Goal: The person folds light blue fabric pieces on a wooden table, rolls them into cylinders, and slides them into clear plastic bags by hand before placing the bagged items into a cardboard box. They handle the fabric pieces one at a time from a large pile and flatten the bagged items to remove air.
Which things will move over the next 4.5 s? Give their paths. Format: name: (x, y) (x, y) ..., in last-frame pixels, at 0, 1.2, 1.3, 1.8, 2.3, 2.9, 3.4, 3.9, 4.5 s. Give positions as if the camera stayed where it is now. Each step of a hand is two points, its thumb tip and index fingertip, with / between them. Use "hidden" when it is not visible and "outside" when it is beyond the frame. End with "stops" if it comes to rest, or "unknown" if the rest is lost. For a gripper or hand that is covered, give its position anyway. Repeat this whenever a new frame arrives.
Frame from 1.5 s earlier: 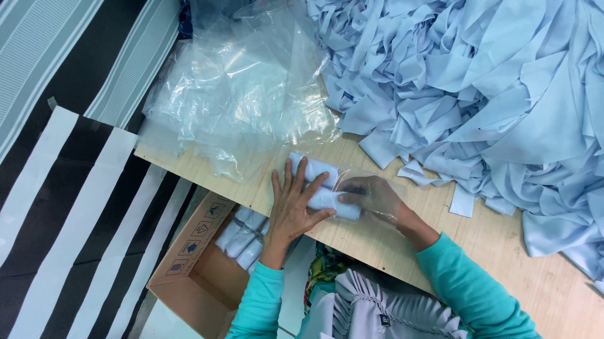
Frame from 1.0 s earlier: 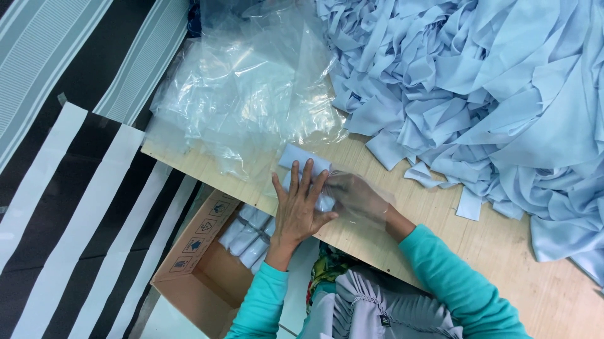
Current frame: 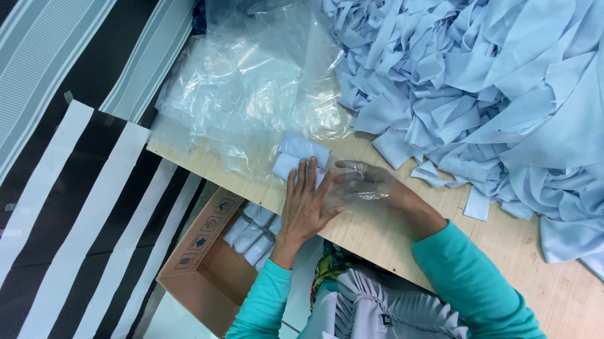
clear plastic bag with light blue fabric rolls: (302, 160) (347, 208) (365, 213) (400, 205) (397, 217) (395, 221) (396, 221) (378, 236) (324, 263)
left hand: (347, 210)/(335, 168) (349, 194)/(344, 180) (367, 207)/(362, 183) (385, 219)/(390, 215) (377, 265)/(386, 260) (372, 244)/(369, 243) (369, 221)/(364, 217) (351, 247)/(351, 230) (314, 268)/(304, 238)
right hand: (350, 185)/(337, 163) (384, 232)/(392, 195) (385, 224)/(396, 184) (431, 217)/(418, 202) (419, 277)/(402, 257) (419, 255)/(417, 246) (401, 251)/(407, 228) (379, 260)/(366, 239) (348, 279)/(336, 255)

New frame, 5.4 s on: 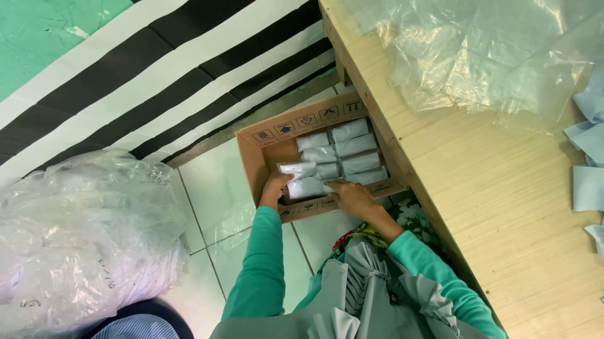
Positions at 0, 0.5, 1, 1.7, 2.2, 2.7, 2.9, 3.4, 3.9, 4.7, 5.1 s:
left hand: (295, 175)/(282, 176) (284, 187)/(283, 189) (314, 180)/(315, 174) (546, 197)/(546, 190) outside outside outside outside outside outside outside
right hand: (332, 193)/(325, 184) (334, 191)/(329, 183) (343, 191)/(338, 189) outside outside outside outside outside outside outside outside

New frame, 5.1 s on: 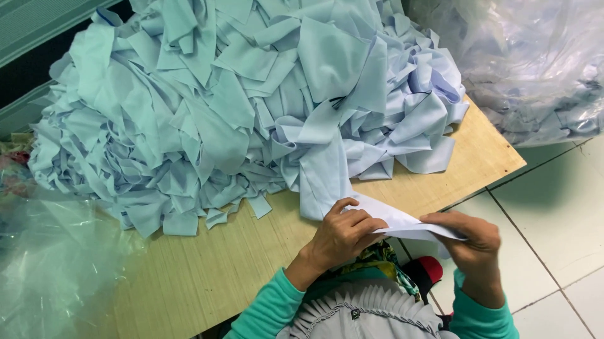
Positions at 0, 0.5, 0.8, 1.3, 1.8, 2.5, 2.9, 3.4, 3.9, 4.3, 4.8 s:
wide light blue fabric piece with curved edge: (396, 222) (387, 244) (338, 275) (254, 266) (252, 251) (235, 241) stops
long tapered light blue fabric piece: (324, 174) (324, 174) (324, 174) (324, 174) (324, 174) (377, 182) (405, 190) (402, 187) (330, 210) (320, 215) (267, 220)
left hand: (384, 231)/(382, 225) (293, 224)/(305, 226) (240, 263)/(253, 263) (197, 275)/(200, 269) (194, 256)/(188, 245) (296, 252)/(299, 241) (317, 237)/(320, 228) (339, 219)/(337, 216) (298, 278)/(292, 264) (281, 240)/(268, 229) (211, 267)/(204, 266)
right hand: (427, 233)/(428, 218) (478, 257)/(479, 247) (412, 247)/(410, 240) (300, 213)/(298, 209) (307, 193)/(306, 190) (455, 172)/(448, 178) (499, 170)/(502, 160) (493, 173)/(494, 163) (426, 176)/(423, 168) (416, 175)/(412, 169) (415, 180)/(412, 173)

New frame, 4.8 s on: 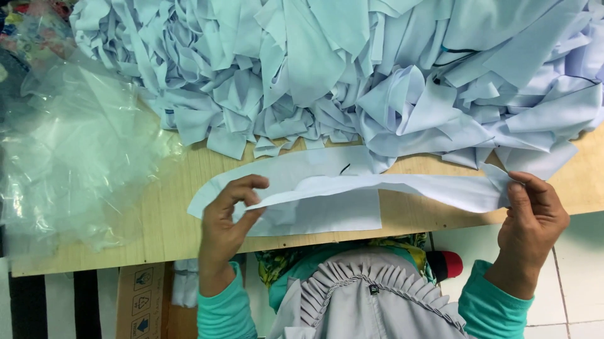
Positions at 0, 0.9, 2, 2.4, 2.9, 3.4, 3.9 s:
long tapered light blue fabric piece: (373, 186) (262, 224) (228, 234) (228, 228) (226, 223) (229, 219) (243, 207)
left hand: (263, 205)/(258, 203) (235, 267)/(234, 261) (196, 189)/(194, 190) (188, 187)/(187, 187) (186, 184)/(185, 183) (187, 182)/(186, 181) (189, 177)/(188, 175)
right hand: (515, 184)/(516, 174) (434, 189)/(427, 180) (432, 194)/(427, 185) (433, 189)/(426, 182) (434, 185)/(427, 179) (435, 187)/(428, 180) (435, 197)/(428, 188)

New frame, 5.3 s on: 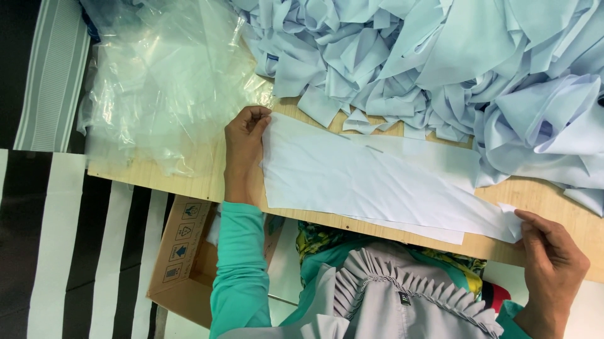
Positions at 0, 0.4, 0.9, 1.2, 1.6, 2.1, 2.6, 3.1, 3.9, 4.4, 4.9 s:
long tapered light blue fabric piece: (373, 185) (373, 184) (372, 188) (376, 193) (378, 191) (384, 193) (380, 190) (389, 191) (365, 191) stops
narrow light blue fabric strip: hidden hidden hidden hidden hidden hidden hidden hidden hidden (594, 178) (582, 156)
left hand: (267, 118)/(269, 113) (268, 117)/(271, 112) (260, 133)/(264, 128) (257, 166)/(263, 159) (261, 179)/(274, 173) (323, 171)/(333, 169) (336, 173)/(341, 166) (336, 172)/(338, 168) (332, 171)/(339, 170) (421, 198)/(433, 193) (528, 176)/(544, 168)
right hand: (528, 224)/(522, 214) (527, 226)/(521, 215) (528, 225)/(522, 215) (530, 225)/(523, 214) (532, 227)/(525, 215) (533, 227)/(524, 215) (538, 211)/(529, 198) (530, 208)/(527, 193) (515, 220)/(512, 205) outside outside

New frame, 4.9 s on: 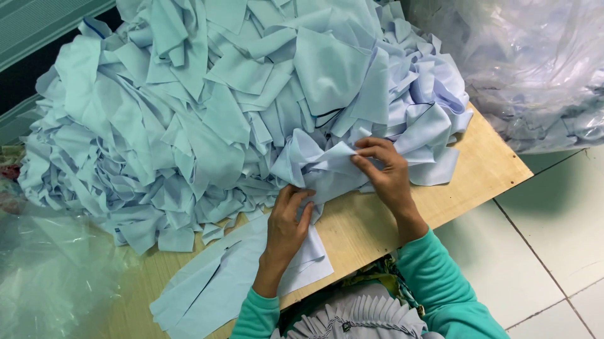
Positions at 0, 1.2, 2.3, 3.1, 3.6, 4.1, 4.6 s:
wide light blue fabric piece with curved edge: (236, 245) (236, 245) (236, 245) (236, 245) (236, 245) (230, 271) (239, 279)
narrow light blue fabric strip: (335, 169) (365, 282) (260, 309) (232, 260) stops
left hand: (309, 203)/(312, 193) (324, 317)/(332, 302) outside/(203, 334) (183, 287)/(178, 278) (186, 287)/(170, 279) (235, 316)/(230, 310) (235, 314)/(230, 314)
right hand: (354, 158)/(356, 156) (395, 265)/(397, 274) (308, 277)/(301, 269) (276, 219)/(265, 209) (278, 220)/(267, 214) (307, 270)/(301, 264) (301, 280)/(294, 276)

